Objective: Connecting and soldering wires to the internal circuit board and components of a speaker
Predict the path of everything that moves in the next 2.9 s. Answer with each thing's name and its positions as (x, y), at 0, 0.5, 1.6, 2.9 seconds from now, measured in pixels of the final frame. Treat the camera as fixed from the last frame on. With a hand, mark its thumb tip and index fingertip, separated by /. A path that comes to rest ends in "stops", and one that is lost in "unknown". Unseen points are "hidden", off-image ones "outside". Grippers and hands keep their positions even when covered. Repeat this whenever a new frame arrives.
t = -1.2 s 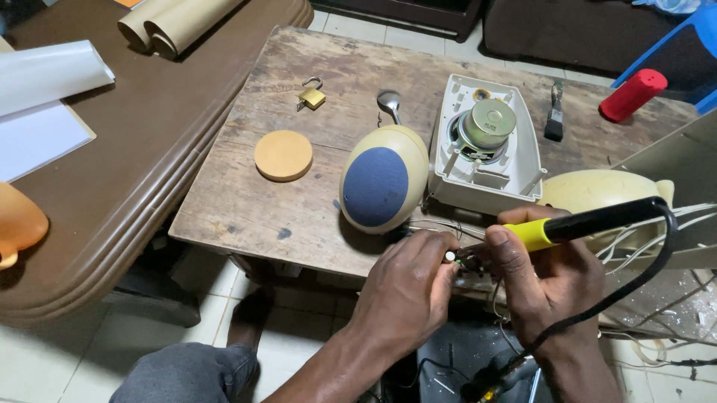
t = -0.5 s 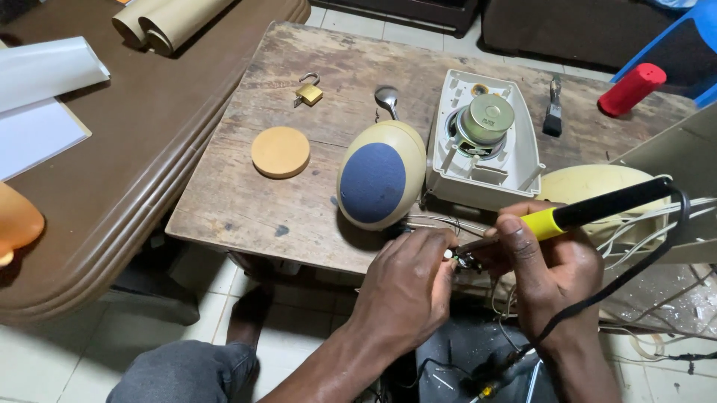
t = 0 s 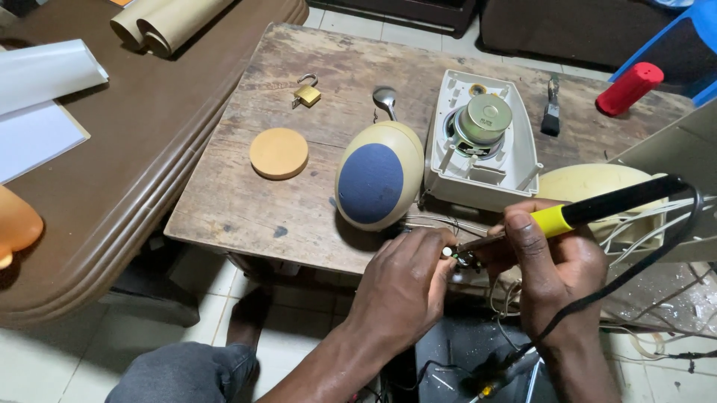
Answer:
black and yellow soldering iron: (567, 216) (578, 217) (612, 210) (623, 212)
small circuit board with wires: (462, 259) (464, 259) (478, 258) (490, 261)
left hand: (449, 261)/(455, 242) (450, 262)/(457, 241) (434, 282)/(464, 255) (470, 264)/(477, 247)
right hand: (516, 213)/(508, 221) (527, 211)/(515, 219) (565, 197)/(538, 206) (574, 199)/(551, 210)

